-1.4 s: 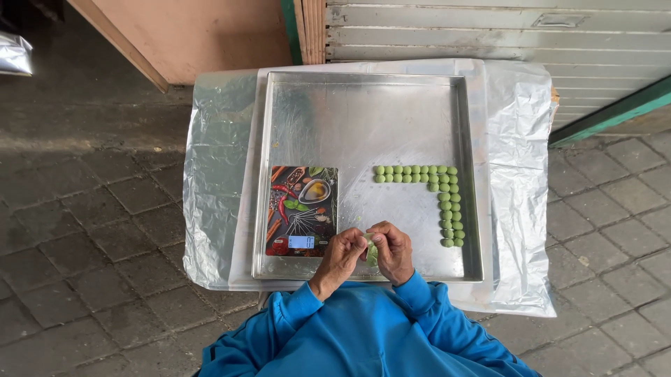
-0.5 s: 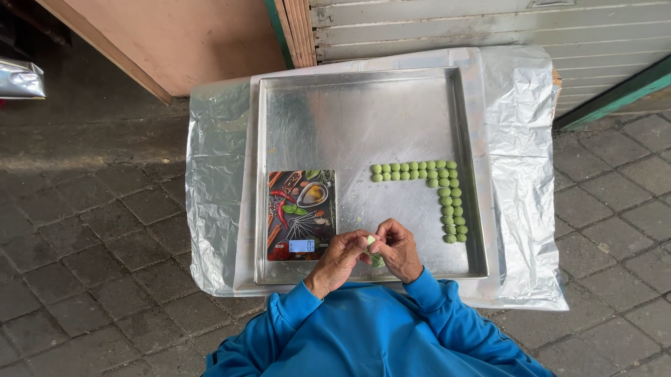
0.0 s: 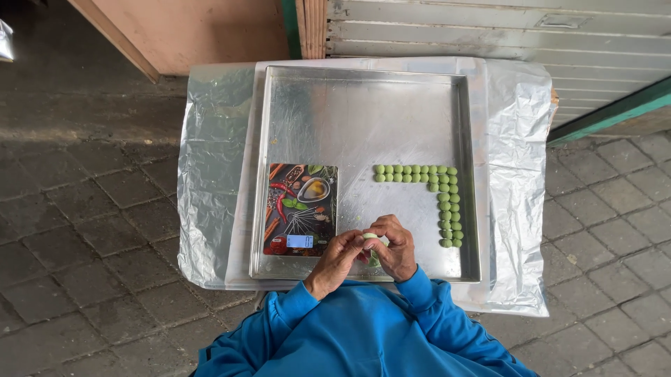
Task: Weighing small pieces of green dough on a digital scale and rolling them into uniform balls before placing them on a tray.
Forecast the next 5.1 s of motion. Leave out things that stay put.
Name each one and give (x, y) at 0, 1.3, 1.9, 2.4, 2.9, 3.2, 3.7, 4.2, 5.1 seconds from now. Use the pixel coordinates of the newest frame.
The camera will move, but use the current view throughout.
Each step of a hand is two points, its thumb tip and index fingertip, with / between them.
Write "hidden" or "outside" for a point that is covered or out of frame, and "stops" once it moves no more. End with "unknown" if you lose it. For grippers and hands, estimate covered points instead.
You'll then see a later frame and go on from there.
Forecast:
small green dough ball: (370, 237) (364, 241) (368, 242) (370, 233) (362, 232) (362, 231) (366, 220) (372, 214) (359, 240)
left hand: (365, 234)/(371, 250) (362, 236)/(358, 250) (372, 242)/(373, 243) (372, 236)/(371, 230) (361, 229)/(366, 227) (357, 233)/(358, 223) (363, 216)/(367, 221) (368, 213)/(373, 218) (355, 237)/(361, 229)
right hand: (364, 245)/(364, 233) (356, 249)/(356, 237) (371, 241)/(371, 233) (374, 233)/(376, 224) (362, 235)/(369, 221) (365, 225)/(367, 219) (358, 225)/(362, 222) (369, 215)/(374, 204) (358, 243)/(358, 237)

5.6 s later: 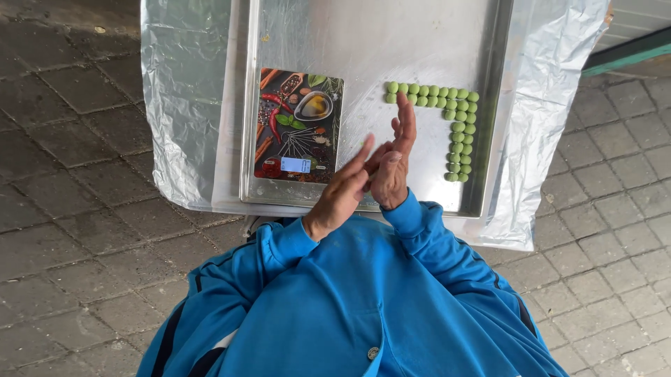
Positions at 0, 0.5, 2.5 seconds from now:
left hand: (361, 170)/(370, 136) (330, 173)/(377, 127) (334, 156)/(380, 106)
right hand: (393, 162)/(407, 108) (372, 189)/(408, 117) (355, 234)/(390, 140)

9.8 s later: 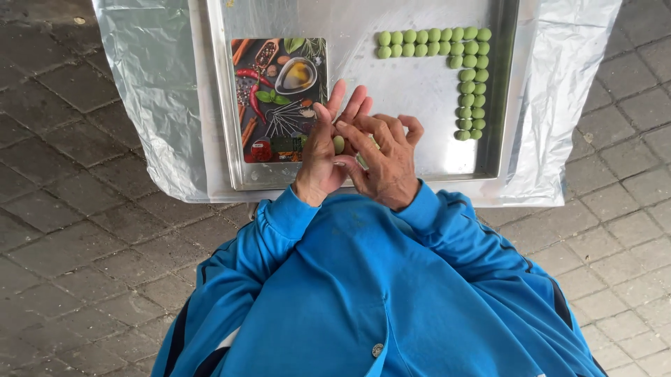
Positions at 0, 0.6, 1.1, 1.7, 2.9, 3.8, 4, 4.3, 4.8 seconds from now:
small green dough ball: (339, 145) (447, 92) (453, 75) stops
large green dough lump: (364, 157) (364, 157) (364, 157) (364, 157) (374, 141) (383, 148) stops
small green dough piece: hidden hidden hidden hidden hidden (324, 112) (293, 103) (276, 117) (276, 117)
left hand: (316, 106)/(341, 79) (316, 110)/(347, 82) (312, 116)/(347, 91) (326, 124)/(355, 106) (378, 145)/(376, 134) (323, 114)/(320, 109) (287, 100)/(282, 94) (312, 248)/(328, 252) (290, 343)/(313, 357)
right hand: (334, 163)/(338, 124) (442, 98)/(452, 89) (449, 81)/(469, 70) (455, 84)/(460, 80) (389, 122)/(389, 117) (381, 119)/(381, 112) (401, 118)/(400, 115) (406, 131)/(403, 129) (392, 151)/(416, 122)

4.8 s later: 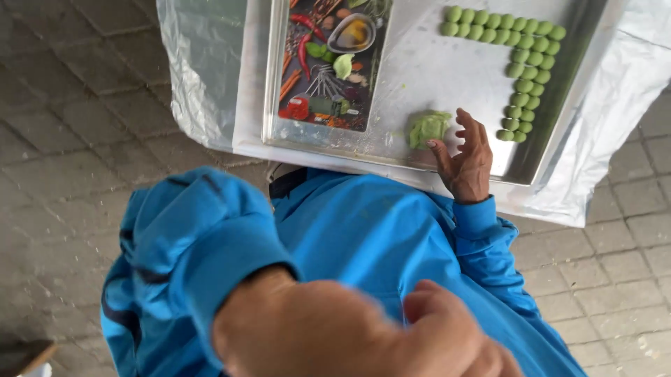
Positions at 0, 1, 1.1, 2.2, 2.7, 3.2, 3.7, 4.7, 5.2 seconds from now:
large green dough lump: (428, 129) (428, 129) (428, 129) (428, 129) (423, 126) (418, 108) stops
small green dough piece: (343, 66) (343, 66) (343, 66) (354, 98) (316, 71) (316, 71) (316, 71) (385, 144) (348, 90)
left hand: (350, 296)/(379, 314) (300, 56)/(293, 39) (341, 77)/(320, 54) (358, 106)/(363, 92) (297, 56)/(301, 38) (278, 62)/(283, 40) (298, 54)/(298, 40) (391, 153)/(393, 139) (346, 97)/(352, 85)
right hand: (429, 135)/(461, 109) (455, 130)/(455, 124) (454, 129)/(454, 124) (426, 141)/(425, 139) (418, 135)/(429, 117) (439, 132)/(436, 104) (450, 121)/(450, 106) (393, 148)/(393, 142) (407, 132)/(402, 120)

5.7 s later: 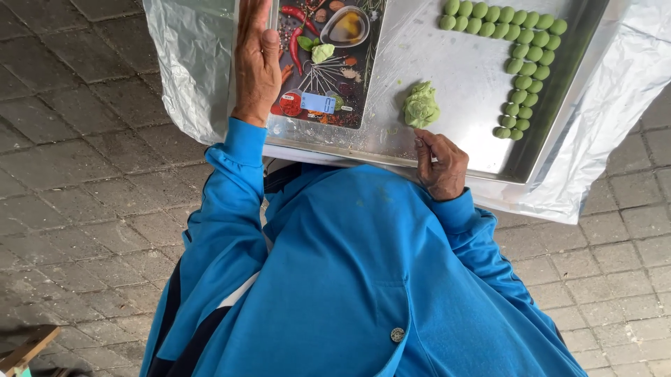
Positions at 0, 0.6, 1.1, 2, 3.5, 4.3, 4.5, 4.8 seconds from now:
small green dough piece: (322, 52) (322, 52) (322, 52) (325, 50) (390, 156) (408, 148) (412, 146) (419, 143)
left hand: (275, 38)/outside (284, 41)/outside (285, 42)/(285, 3) (322, 55)/(319, 51) (395, 152)/(406, 146) (375, 138)/(368, 141) (412, 147)/(414, 144) (414, 146)/(418, 129)
right hand: (419, 138)/(417, 130) (416, 136)/(415, 129) (417, 137)/(415, 129) (436, 106)/(432, 99) (399, 147)/(396, 131) (421, 127)/(419, 121) (418, 138)/(407, 127) (421, 141)/(420, 130)

